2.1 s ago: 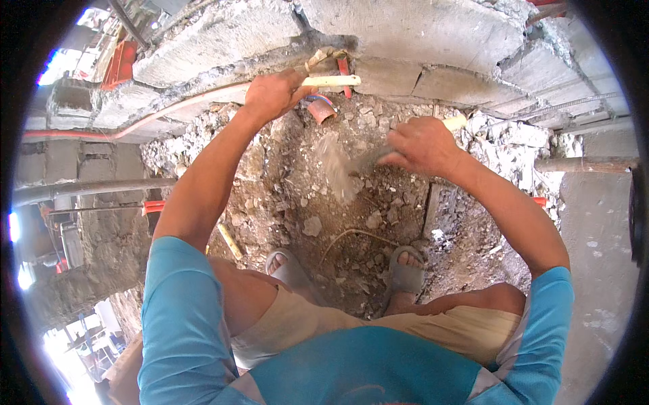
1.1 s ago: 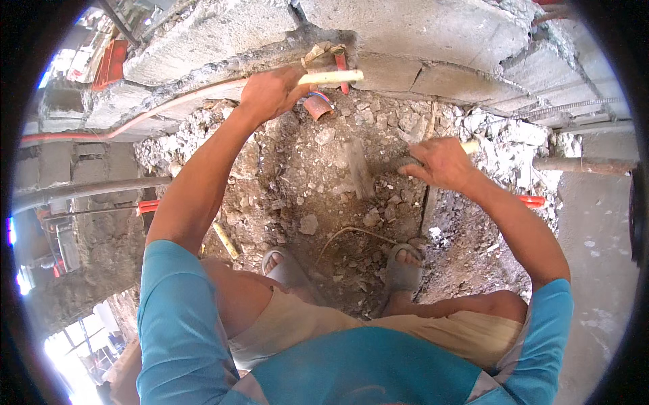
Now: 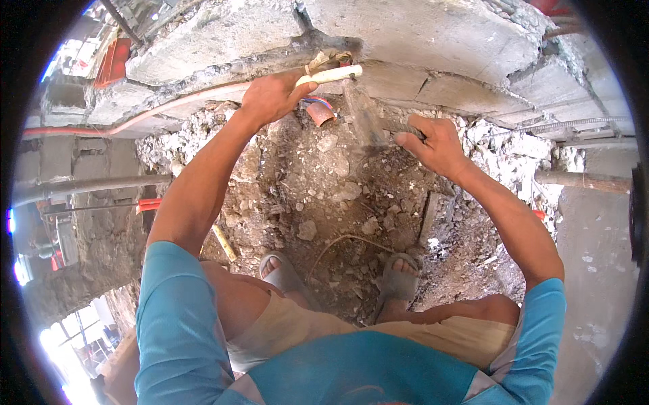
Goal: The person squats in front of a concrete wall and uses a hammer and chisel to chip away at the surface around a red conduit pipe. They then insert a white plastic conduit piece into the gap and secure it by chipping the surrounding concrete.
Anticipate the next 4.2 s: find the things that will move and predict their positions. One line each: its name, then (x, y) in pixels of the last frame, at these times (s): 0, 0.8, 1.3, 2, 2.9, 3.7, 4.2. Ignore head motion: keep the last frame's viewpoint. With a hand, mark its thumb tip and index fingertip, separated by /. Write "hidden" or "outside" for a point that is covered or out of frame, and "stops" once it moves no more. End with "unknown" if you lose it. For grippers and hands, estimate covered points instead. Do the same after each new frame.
small sledgehammer with cream grip: (406, 135) (401, 111) (395, 125) (398, 112) (406, 125) (413, 194) (414, 191)
cream plastic pipe tool with metal tip: (310, 80) (310, 75) (311, 75) (312, 76) (316, 82) (325, 80) (319, 76)
left hand: (315, 86)/(303, 76) (316, 82)/(306, 74) (314, 84)/(304, 76) (314, 83)/(306, 70) (322, 92)/(314, 78) (325, 92)/(316, 80) (323, 89)/(317, 74)
right hand: (394, 139)/(414, 134) (397, 111)/(424, 111) (389, 131)/(411, 126) (393, 123)/(419, 122) (404, 127)/(430, 132) (419, 204)/(433, 191) (411, 199)/(427, 187)

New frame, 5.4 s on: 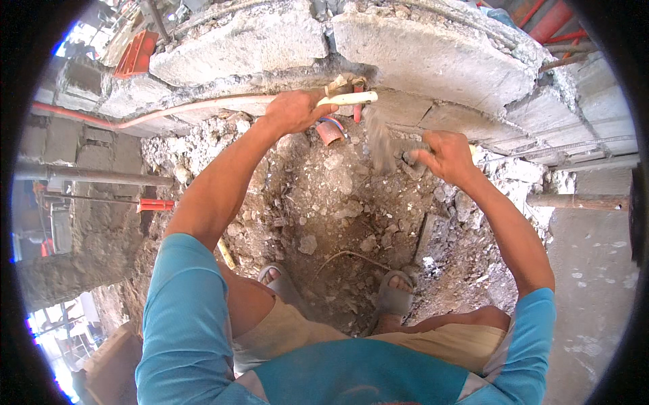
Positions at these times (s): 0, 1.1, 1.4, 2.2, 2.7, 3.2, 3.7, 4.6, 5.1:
small sledgehammer with cream grip: (416, 147) (396, 181) (407, 164) (409, 142) (377, 164) (410, 200) (398, 200) (418, 187) (408, 178)
cream plastic pipe tool with metal tip: (328, 100) (325, 99) (329, 99) (332, 95) (332, 95) (335, 96) (335, 105) (273, 111) (289, 99)
long orange conduit pipe: (193, 105) (193, 105) (193, 105) (193, 105) (193, 105) (193, 105) (193, 105) (174, 108) (183, 107)
left hand: (336, 109)/(325, 95) (334, 108)/(317, 98) (337, 107)/(320, 97) (338, 105)/(319, 94) (334, 102)/(308, 99) (344, 105)/(323, 96) (343, 112)/(324, 106) (273, 121)/(269, 104) (296, 107)/(289, 91)
right hand: (409, 156)/(430, 148) (395, 188)/(415, 164) (407, 170)/(426, 156) (406, 155)/(428, 150) (382, 174)/(402, 167) (408, 204)/(428, 209) (398, 203)/(420, 208) (418, 195)/(438, 197) (405, 185)/(436, 180)

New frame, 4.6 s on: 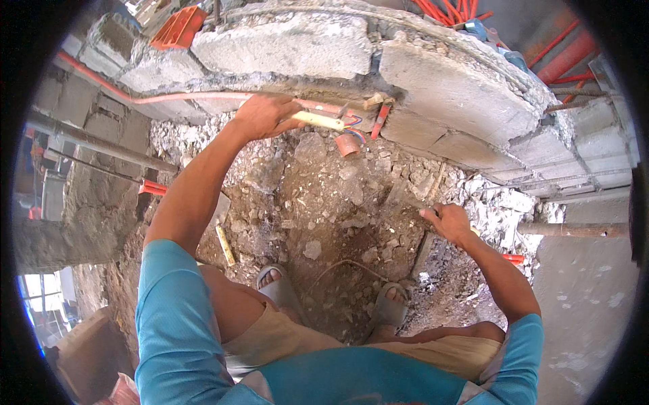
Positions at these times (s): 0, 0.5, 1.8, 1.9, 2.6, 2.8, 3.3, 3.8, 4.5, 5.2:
small sledgehammer with cream grip: (422, 206) (416, 194) (416, 166) (421, 167) (436, 195) (439, 194) (436, 197) (428, 192) (403, 208) (375, 193)
cream plastic pipe tool with metal tip: (301, 116) (318, 108) (313, 120) (311, 121) (315, 144) (310, 145) (319, 132) (310, 127) (280, 114) (315, 113)
long orange conduit pipe: (198, 95) (199, 101) (205, 104) (203, 104) (203, 106) (209, 106) (205, 100) (203, 99) (197, 100) (203, 95)
blue and yellow wires: (354, 130) (351, 131) hidden hidden hidden (339, 145) (342, 137) (345, 128) (345, 129) (353, 126)
left hand: (301, 125)/(297, 109) (325, 116)/(318, 100) (318, 128)/(315, 112) (314, 128)/(311, 113) (306, 140)/(324, 131) (308, 140)/(319, 131) (312, 130)/(321, 119) (305, 129)/(321, 116) (288, 117)/(285, 110) (326, 118)/(332, 104)
right hand: (422, 212)/(438, 216) (418, 200)/(444, 198) (417, 172)/(440, 182) (420, 175)/(443, 185) (440, 203)/(457, 203) (443, 202)/(458, 200) (440, 205)/(454, 202) (433, 200)/(449, 199) (411, 216)/(424, 210) (351, 119)/(355, 120)

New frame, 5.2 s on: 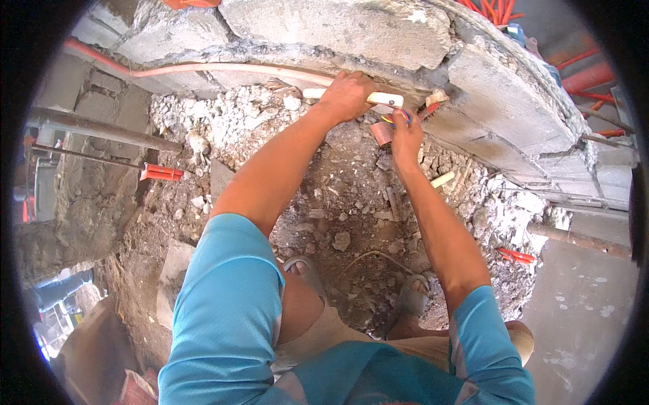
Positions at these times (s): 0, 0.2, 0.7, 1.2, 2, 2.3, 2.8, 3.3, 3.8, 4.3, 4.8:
cream plastic pipe tool with metal tip: (355, 96) (348, 100) (354, 100) (373, 96) (348, 102) (346, 89) (335, 97) (321, 98) (316, 103) stops
long orange conduit pipe: (228, 66) (227, 72) (231, 69) (249, 59) (230, 69) (228, 67) (225, 73) stops
blue and yellow wires: (396, 115) (386, 131) (388, 123) (395, 122) (367, 131) (376, 120) (376, 120) (375, 135) (355, 134) (351, 132) (350, 123)
left hand: (368, 103)/(375, 89) (362, 105)/(368, 93) (370, 104)/(371, 95) (382, 103)/(383, 94) (357, 106)/(370, 92) (355, 92)/(365, 79) (355, 100)/(358, 86) (338, 103)/(339, 92) (333, 106)/(333, 98) stops
right hand: (396, 109)/(397, 109) (401, 113)/(386, 117) (383, 119)/(366, 130) (364, 112)/(364, 117) (388, 139)/(386, 138) (420, 203)/(417, 193) (412, 136)/(414, 120) (393, 134)/(390, 109) (386, 144)/(389, 125) (374, 141)/(382, 117) (368, 141)/(374, 112)

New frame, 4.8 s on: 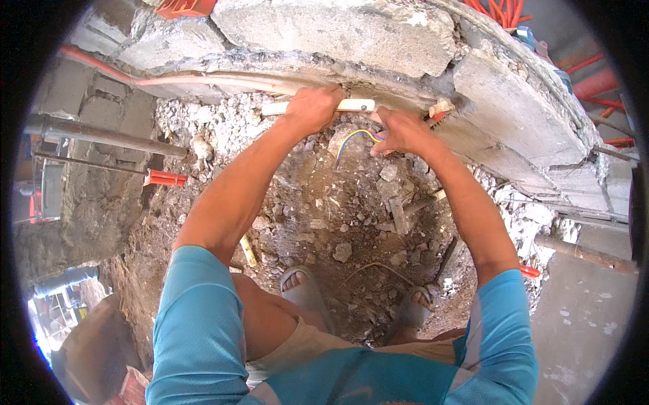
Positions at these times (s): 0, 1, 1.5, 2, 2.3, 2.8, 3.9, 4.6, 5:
cream plastic pipe tool with metal tip: (321, 106) (326, 108) (323, 107) (326, 104) (323, 102) (319, 90) (325, 97) (328, 100) (336, 97)
blue and yellow wires: (356, 132) hidden hidden (363, 115) (376, 116) stops
crumpled tan paper wad: (441, 106) (441, 106) (441, 106) (441, 106) (441, 106) (441, 106) (441, 106) (450, 110) (457, 113)
left hand: (338, 112)/(338, 103) (342, 112)/(342, 104) (339, 111)/(338, 103) (343, 109)/(349, 94) (344, 105)/(349, 91) (335, 100)/(333, 82) (329, 110)/(331, 92) (341, 108)/(342, 96) (351, 108)/(351, 94)
right hand: (376, 150)/(383, 119) (366, 129)/(381, 113) (361, 129)/(374, 119) (385, 136)/(391, 108) (413, 181)/(416, 161) (411, 231)/(420, 224) (429, 146)/(439, 155) (462, 125)/(453, 115) (475, 130)/(463, 119)

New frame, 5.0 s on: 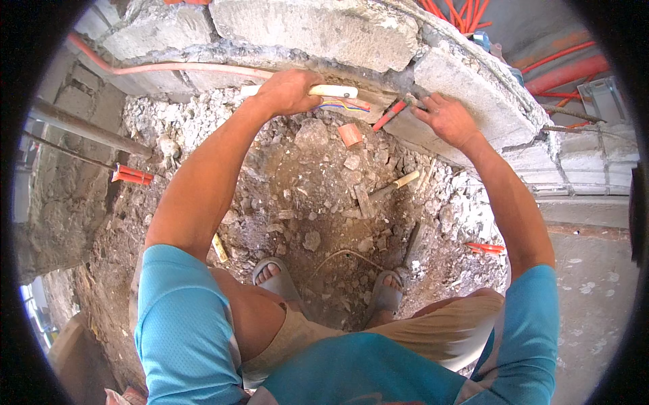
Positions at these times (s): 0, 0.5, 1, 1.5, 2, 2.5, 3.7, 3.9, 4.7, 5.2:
small sledgehammer with cream grip: (385, 189) (385, 189) (385, 189) (386, 192) (384, 204) (411, 232) (408, 158) (396, 168) (386, 180) (378, 207)
cream plastic pipe tool with metal tip: (304, 90) (307, 91) (315, 89) (313, 83) (325, 95) (340, 98) stops
long orange conduit pipe: (203, 66) (201, 67) (209, 65) (214, 65) (213, 65) (215, 66) (219, 67) (214, 66) (218, 66) (220, 67)
crumpled tan paper wad: (414, 100) (416, 94) (423, 91) (433, 113) stops
left hand: (318, 99)/(318, 88) (321, 101)/(320, 87) (327, 97)/(329, 81) (319, 94)/(322, 77) (332, 104)/(337, 91) (345, 108)/(342, 96) (352, 108)/(337, 95) stops
right hand: (429, 117)/(418, 108) (421, 112)/(414, 105) (415, 107)/(413, 100) (379, 195)/(377, 186) (376, 210)/(381, 201) (402, 223)/(406, 226) (409, 166)/(423, 163) (397, 172)/(410, 165) (386, 187)/(400, 178) (381, 208)/(393, 196)

